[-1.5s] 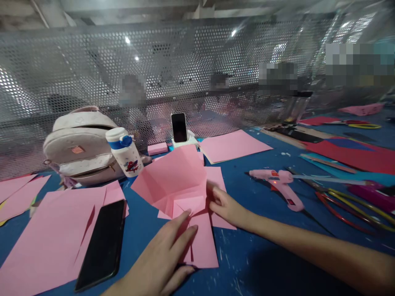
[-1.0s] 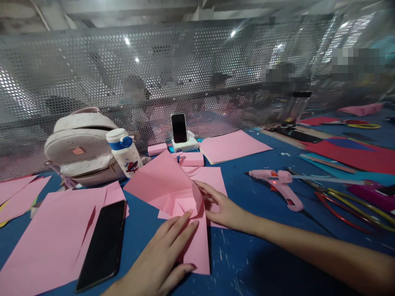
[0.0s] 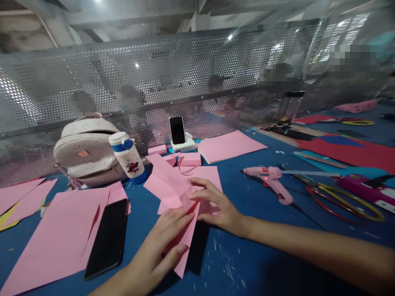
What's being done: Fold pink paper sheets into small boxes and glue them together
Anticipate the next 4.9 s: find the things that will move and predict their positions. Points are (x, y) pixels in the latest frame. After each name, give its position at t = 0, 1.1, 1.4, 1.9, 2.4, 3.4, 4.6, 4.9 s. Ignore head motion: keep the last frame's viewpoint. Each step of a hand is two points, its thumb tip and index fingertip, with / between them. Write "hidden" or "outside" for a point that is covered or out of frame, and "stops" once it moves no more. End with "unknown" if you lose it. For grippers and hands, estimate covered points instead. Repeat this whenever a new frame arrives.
left hand: (183, 246)/(192, 215) (166, 230)/(193, 220) (167, 228)/(187, 222) (166, 229)/(184, 221) (171, 232)/(188, 222) (165, 239)/(167, 226) (172, 236)/(184, 215) (173, 239)/(184, 220)
right hand: (197, 220)/(189, 198) (198, 212)/(193, 206) (198, 210)/(195, 207) (199, 210)/(197, 210) (199, 210)/(197, 209) (202, 196)/(204, 198) (284, 193)/(289, 203) (266, 190)/(266, 185)

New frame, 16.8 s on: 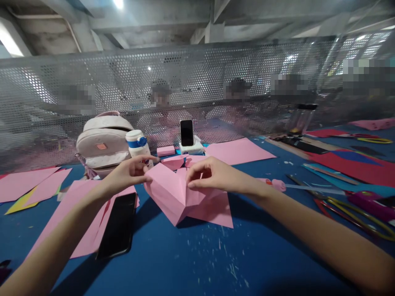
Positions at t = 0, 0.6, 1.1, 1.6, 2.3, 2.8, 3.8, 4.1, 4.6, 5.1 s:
creased, partly folded pink paper: (179, 193) (172, 207) (173, 209) (172, 211) (183, 219) (183, 219) (183, 219) (183, 218) (186, 197) (189, 185)
left hand: (153, 178)/(158, 159) (160, 180)/(161, 165) (164, 179)/(163, 166) (166, 179)/(164, 169) (169, 179)/(168, 171) (170, 180)/(170, 170) (173, 181)/(172, 172) (173, 181)/(172, 173) (162, 168)/(164, 157) (186, 192)/(162, 162)
right hand: (188, 187)/(187, 189) (179, 210)/(175, 209) (178, 212)/(176, 211) (177, 215)/(175, 214) (175, 217)/(176, 217) (173, 216)/(174, 215) (173, 217)/(172, 217) (174, 212)/(173, 217) (179, 189)/(180, 189) (184, 167)/(184, 168)

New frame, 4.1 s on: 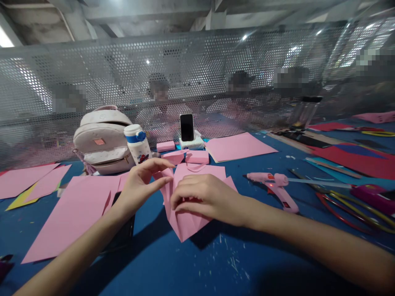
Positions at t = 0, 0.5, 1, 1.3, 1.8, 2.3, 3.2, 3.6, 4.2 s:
creased, partly folded pink paper: (184, 214) (187, 192) (189, 180) (187, 175) (185, 172) (184, 173) (185, 178) (184, 180) (183, 183)
left hand: (173, 176)/(172, 167) (161, 163)/(163, 151) (187, 187)/(162, 157) (182, 183)/(160, 150) (172, 176)/(165, 159) (169, 178)/(165, 174) (170, 176)/(166, 181) (169, 177)/(165, 180) (169, 180)/(165, 182)
right hand: (175, 208)/(174, 212) (179, 184)/(180, 184) (184, 162)/(184, 162) (187, 163)/(187, 164) (188, 163)/(189, 165) (190, 169)/(188, 169) (191, 170)/(187, 173) (189, 170)/(187, 172) (188, 173)/(184, 173)

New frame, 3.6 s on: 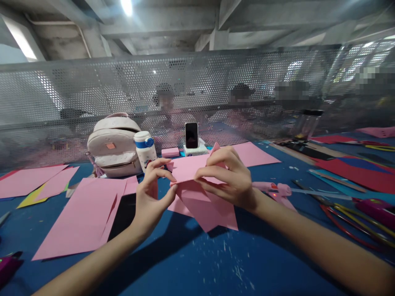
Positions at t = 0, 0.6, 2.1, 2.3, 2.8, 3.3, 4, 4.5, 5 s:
creased, partly folded pink paper: (193, 184) (192, 188) (191, 193) stops
left hand: (178, 182)/(175, 183) (178, 184)/(175, 185) (179, 188)/(177, 188) (179, 187)/(177, 188) (179, 188)/(177, 188) (179, 189)/(178, 190) stops
right hand: (198, 176)/(196, 177) (197, 178)/(193, 178) (192, 182)/(192, 182) (192, 183)/(192, 183) (192, 183)/(192, 183) (191, 184)/(191, 184) stops

